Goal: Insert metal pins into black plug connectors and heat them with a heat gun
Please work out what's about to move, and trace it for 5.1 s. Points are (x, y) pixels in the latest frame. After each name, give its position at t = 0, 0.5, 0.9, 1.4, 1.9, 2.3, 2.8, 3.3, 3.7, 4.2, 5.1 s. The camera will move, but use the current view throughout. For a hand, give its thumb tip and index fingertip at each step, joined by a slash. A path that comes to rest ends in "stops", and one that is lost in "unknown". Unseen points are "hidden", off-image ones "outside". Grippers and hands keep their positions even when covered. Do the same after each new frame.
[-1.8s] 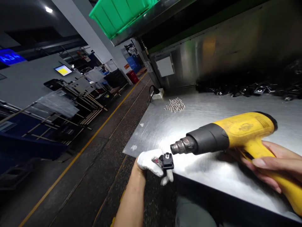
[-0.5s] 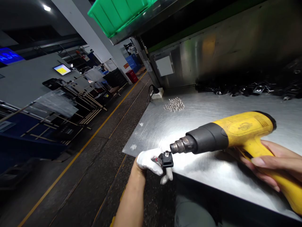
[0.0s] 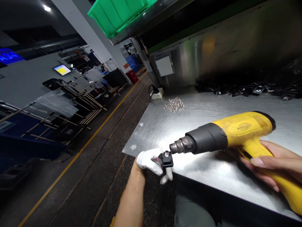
yellow heat gun: (237, 132) (200, 127) (177, 124) (156, 121) stops
red and black pliers: (157, 161) (159, 162) (158, 160) (174, 151) (252, 156) (259, 146) (228, 156) (228, 158) (229, 157) (231, 157) (237, 160)
black plug connector: (168, 160) (169, 151) (162, 142) (185, 132) (283, 146) (291, 136) (249, 151) (248, 156) (249, 156) stops
small metal pin: (167, 154) (168, 146) (161, 138) (183, 129) hidden hidden hidden hidden hidden hidden hidden
left hand: (161, 175)/(170, 181) (163, 181)/(173, 177) (167, 168)/(170, 161) (186, 159)/(185, 163) (272, 169)/(263, 175) (276, 153)/(263, 158) (240, 164)/(226, 156) (239, 167)/(226, 154) (242, 167)/(222, 155) (241, 165)/(220, 161) (247, 169)/(226, 168)

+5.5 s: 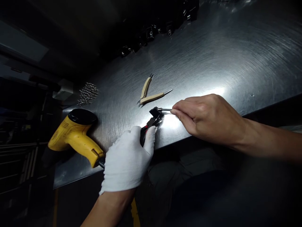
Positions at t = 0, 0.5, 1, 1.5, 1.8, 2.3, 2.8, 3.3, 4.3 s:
red and black pliers: (147, 127) (146, 130) (146, 128) (146, 128) (147, 130) (146, 130) (143, 134) (137, 140) hidden
black plug connector: (156, 113) (159, 117) (159, 118) (160, 119) (162, 122) (161, 120) (157, 119) (150, 127) hidden
metal hex key: (171, 110) (173, 110) (173, 108) (173, 106) (173, 108) (173, 108) (171, 112) (167, 117) (239, 24)
small metal pin: hidden hidden hidden hidden hidden (167, 115) (162, 115) (155, 119) (213, 28)
left hand: (153, 130)/(141, 143) (150, 133)/(141, 139) (150, 132)/(141, 135) (151, 133)/(141, 130) (150, 134)/(140, 130) (150, 133)/(141, 131) (146, 137)/(139, 139) (142, 143)/(134, 149) unknown
right hand: (177, 112)/(174, 115) (179, 111)/(182, 118) unknown

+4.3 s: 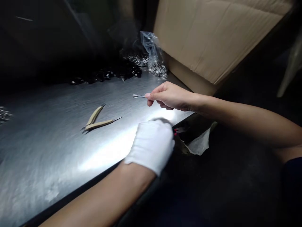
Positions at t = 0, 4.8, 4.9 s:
metal hex key: (145, 96) (138, 113) (137, 113)
right hand: (143, 97)/(150, 107) (139, 113)/(138, 113) (139, 114)/(140, 113)

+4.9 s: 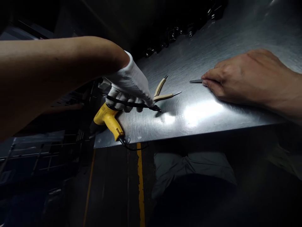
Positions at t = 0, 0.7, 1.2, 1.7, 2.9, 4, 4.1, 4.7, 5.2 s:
red and black pliers: (140, 105) (135, 122) (130, 146) (142, 145) (143, 144) stops
metal hex key: (201, 81) (193, 89) (185, 96) stops
cream-handled cutters: (161, 93) (161, 93) (160, 98) (150, 124) (157, 123) (157, 121) (157, 122) stops
small metal pin: hidden hidden (125, 129) (138, 131) (139, 131) (141, 129) stops
left hand: (141, 85)/(145, 94) (135, 124)/(145, 130) (123, 144)/(141, 149) (141, 143)/(148, 148) (140, 143)/(151, 147) (142, 142)/(148, 149) (143, 142)/(148, 149) (144, 144)/(149, 150) (144, 145)/(149, 152)

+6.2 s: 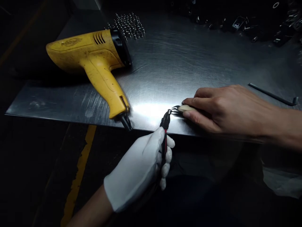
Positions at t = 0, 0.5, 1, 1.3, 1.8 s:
right hand: (187, 114)/(183, 107) (187, 114)/(185, 109) (188, 116)/(189, 114) (189, 116)/(184, 111) (188, 116)/(184, 111)

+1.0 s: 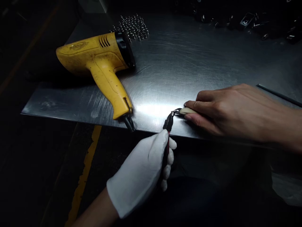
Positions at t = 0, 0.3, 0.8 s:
right hand: (191, 118)/(193, 116) (192, 119)/(187, 112) (192, 119)/(188, 112)

